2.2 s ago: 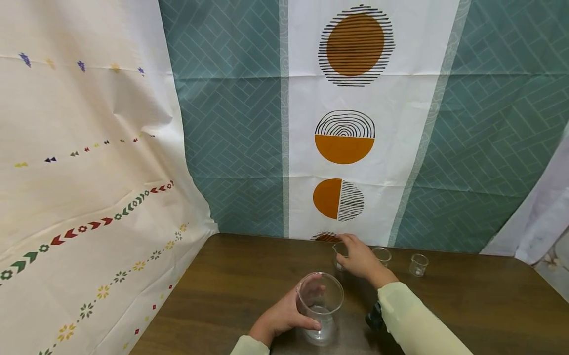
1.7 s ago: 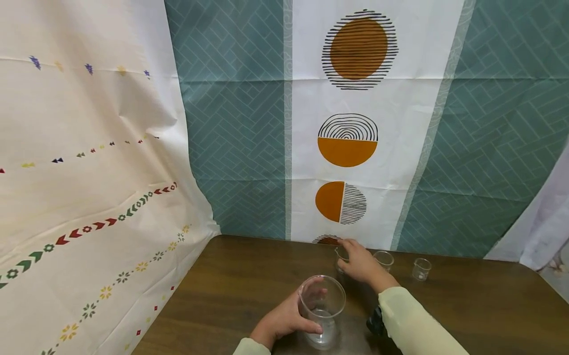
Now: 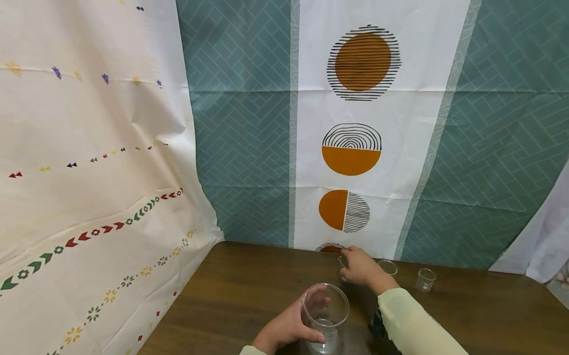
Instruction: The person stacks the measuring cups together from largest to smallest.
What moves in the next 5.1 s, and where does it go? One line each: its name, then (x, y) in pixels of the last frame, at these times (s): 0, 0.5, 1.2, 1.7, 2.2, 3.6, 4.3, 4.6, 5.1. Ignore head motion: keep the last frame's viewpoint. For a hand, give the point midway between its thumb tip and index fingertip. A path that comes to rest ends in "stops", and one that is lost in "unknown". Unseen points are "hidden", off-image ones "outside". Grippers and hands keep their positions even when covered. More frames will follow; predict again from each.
small clear glass measuring beaker: (345, 267) (346, 268) (347, 271) (349, 272) (349, 274) (351, 277) (350, 278) stops
right hand: (341, 262) (342, 262) (343, 265) (343, 267) (344, 269) (344, 272) (342, 272) (342, 273) (344, 277)

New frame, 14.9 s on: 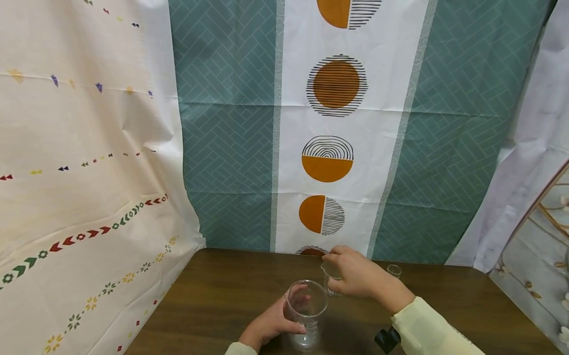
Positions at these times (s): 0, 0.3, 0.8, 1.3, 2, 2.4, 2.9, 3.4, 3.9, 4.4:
small clear glass measuring beaker: (332, 276) (331, 276) (328, 277) (324, 280) (320, 281) (318, 281) (315, 282) (312, 283) (311, 287) (311, 291)
right hand: (324, 270) (324, 270) (320, 272) (317, 273) (312, 276) (310, 275) (306, 276) (303, 279) (302, 282) (302, 287)

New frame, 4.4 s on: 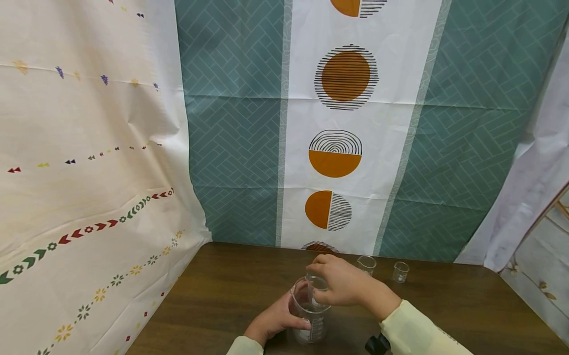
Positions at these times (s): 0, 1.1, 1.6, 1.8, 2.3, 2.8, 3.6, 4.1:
small clear glass measuring beaker: (317, 287) (315, 294) (315, 294) (315, 294) (315, 296) stops
right hand: (309, 283) (307, 290) (307, 292) (308, 292) (307, 293) (307, 295) stops

